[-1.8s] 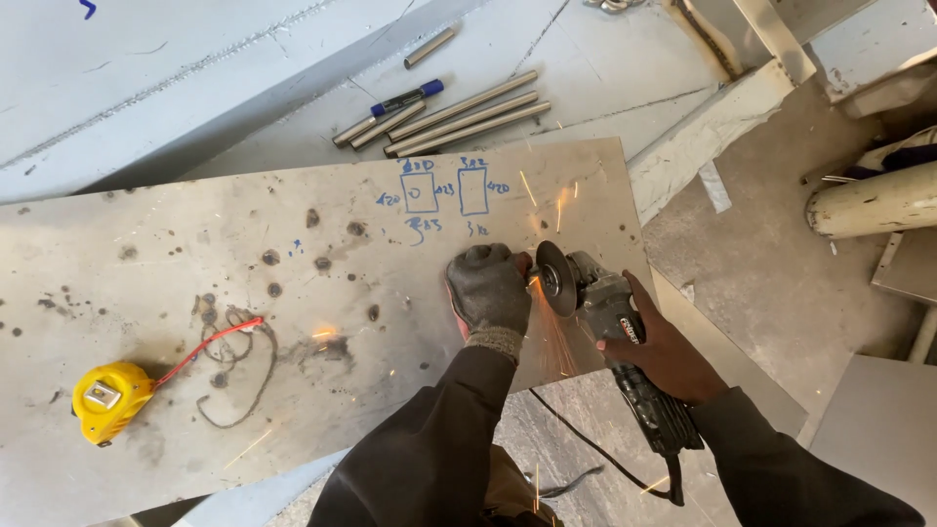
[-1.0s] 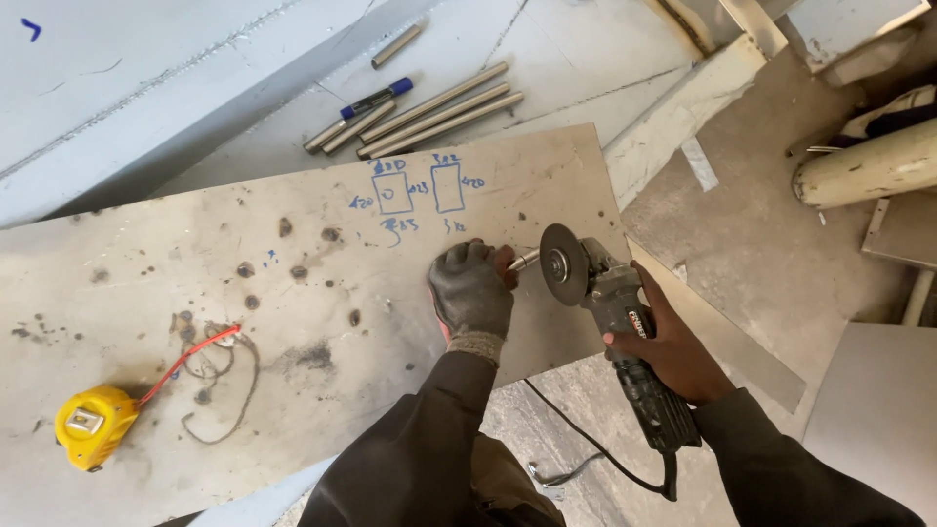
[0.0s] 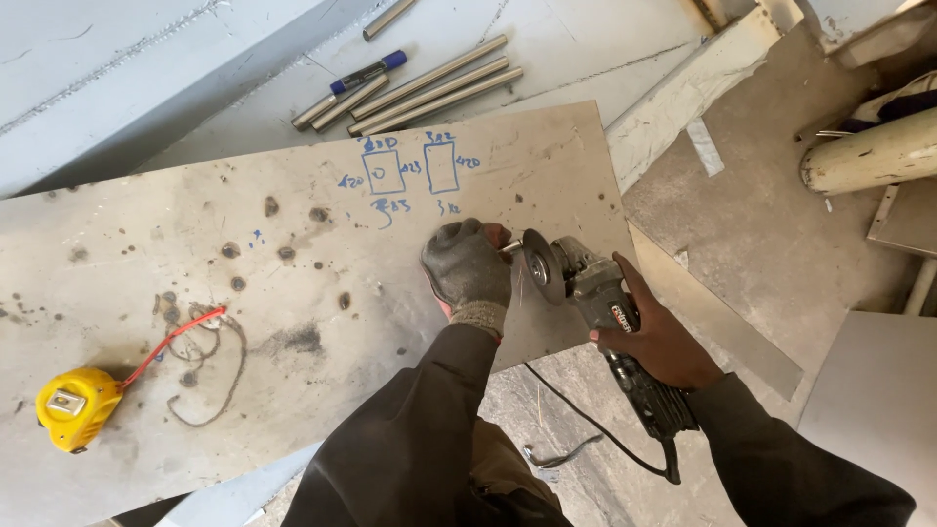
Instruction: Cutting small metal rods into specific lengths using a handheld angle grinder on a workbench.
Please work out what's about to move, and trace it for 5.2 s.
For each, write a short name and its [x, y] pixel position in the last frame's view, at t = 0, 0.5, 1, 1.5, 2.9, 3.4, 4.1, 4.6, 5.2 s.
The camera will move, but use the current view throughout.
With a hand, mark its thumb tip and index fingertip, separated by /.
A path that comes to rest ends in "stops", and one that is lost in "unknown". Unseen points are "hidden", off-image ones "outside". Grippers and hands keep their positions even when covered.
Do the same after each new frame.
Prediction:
black angle grinder: [611, 313] [606, 306] [640, 321] [718, 334] [719, 262] [710, 261] [707, 263] stops
short steel tube piece: [509, 247] [508, 248] [518, 249] [608, 224] [627, 204] [631, 202] stops
left hand: [494, 231]/[500, 229] [498, 232]/[498, 228] [514, 251]/[504, 230] [588, 257]/[591, 248] [626, 205]/[633, 188] [634, 201]/[631, 183] [639, 206]/[639, 185] stops
right hand: [589, 333]/[616, 251] [581, 327]/[610, 243] [619, 340]/[652, 257] [698, 336]/[743, 279] [707, 275]/[716, 207] [697, 277]/[711, 212] [689, 285]/[706, 219] stops

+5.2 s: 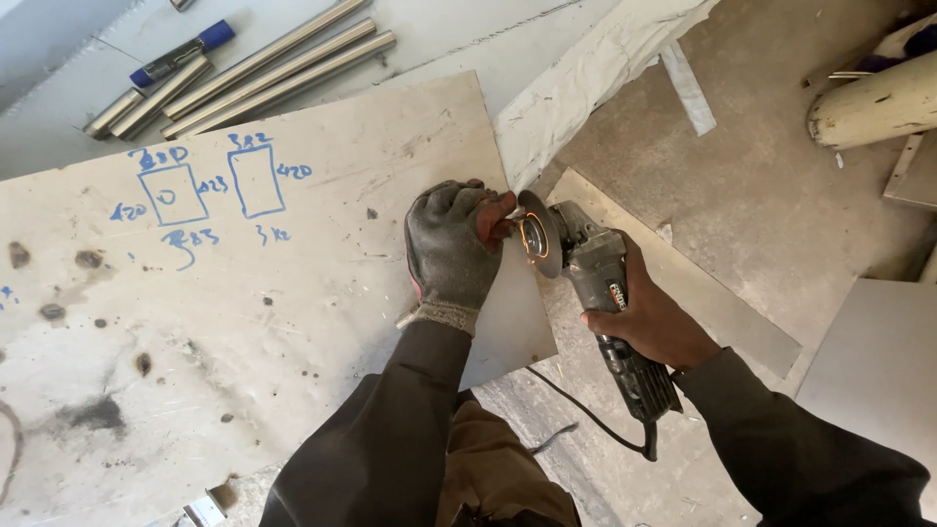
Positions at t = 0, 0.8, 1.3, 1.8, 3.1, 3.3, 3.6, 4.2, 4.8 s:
black angle grinder: [605, 290] [620, 298] [609, 293] [632, 308] [612, 296] [608, 296] [606, 297] [609, 298] [629, 307]
right hand: [579, 318]/[613, 227] [598, 327]/[623, 225] [586, 323]/[619, 225] [613, 334]/[642, 242] [588, 318]/[623, 224] [584, 318]/[617, 225] [580, 324]/[615, 231] [587, 323]/[618, 231] [608, 327]/[643, 242]

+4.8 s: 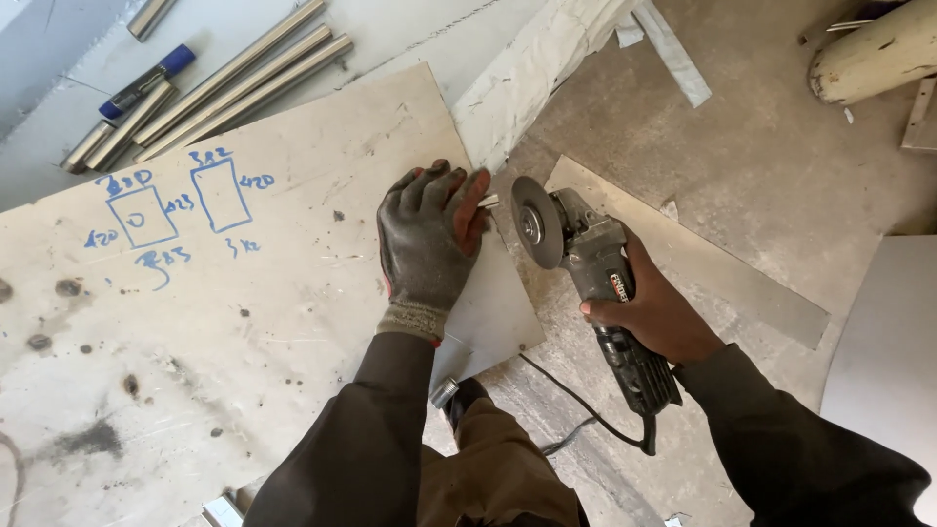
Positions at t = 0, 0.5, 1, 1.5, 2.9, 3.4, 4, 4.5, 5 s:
black angle grinder: [606, 283] [602, 282] [586, 274] [583, 275] [637, 291] [654, 282] [634, 258] [600, 303] [429, 319]
short steel tube piece: [488, 202] [489, 201] [485, 204] [484, 207] [490, 230] [487, 210] [471, 212] [360, 232] [118, 197]
left hand: [491, 203]/[487, 170] [484, 200]/[485, 178] [485, 200]/[486, 176] [489, 200]/[485, 178] [484, 228]/[484, 214] [457, 202]/[468, 179] [449, 226]/[465, 202] [314, 260]/[344, 196] outside/[147, 147]
right hand: [585, 305]/[616, 215] [578, 316]/[600, 211] [564, 307]/[584, 205] [563, 308]/[584, 205] [606, 311]/[648, 211] [618, 308]/[671, 181] [607, 317]/[682, 154] [565, 380]/[681, 149] [407, 410]/[510, 138]

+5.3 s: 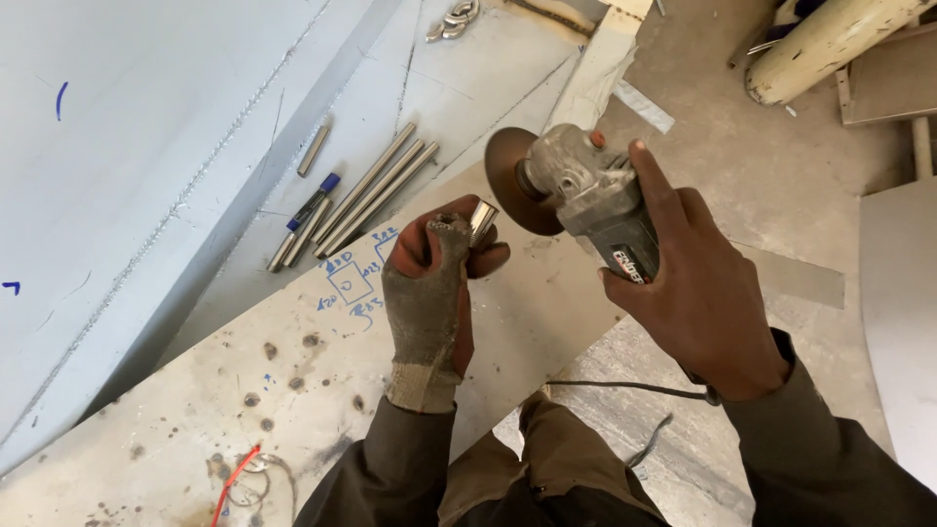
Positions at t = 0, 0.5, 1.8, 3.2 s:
black angle grinder: [612, 225] [598, 250] [623, 320] [605, 312]
short steel tube piece: [482, 221] [439, 222] [440, 247] [454, 248]
left hand: [447, 219]/[466, 205] [433, 243]/[416, 200] [414, 248]/[435, 226] [422, 147]/[402, 176]
right hand: [606, 274]/[641, 141] [596, 302]/[630, 167] [593, 362]/[611, 219] [612, 375]/[609, 244]

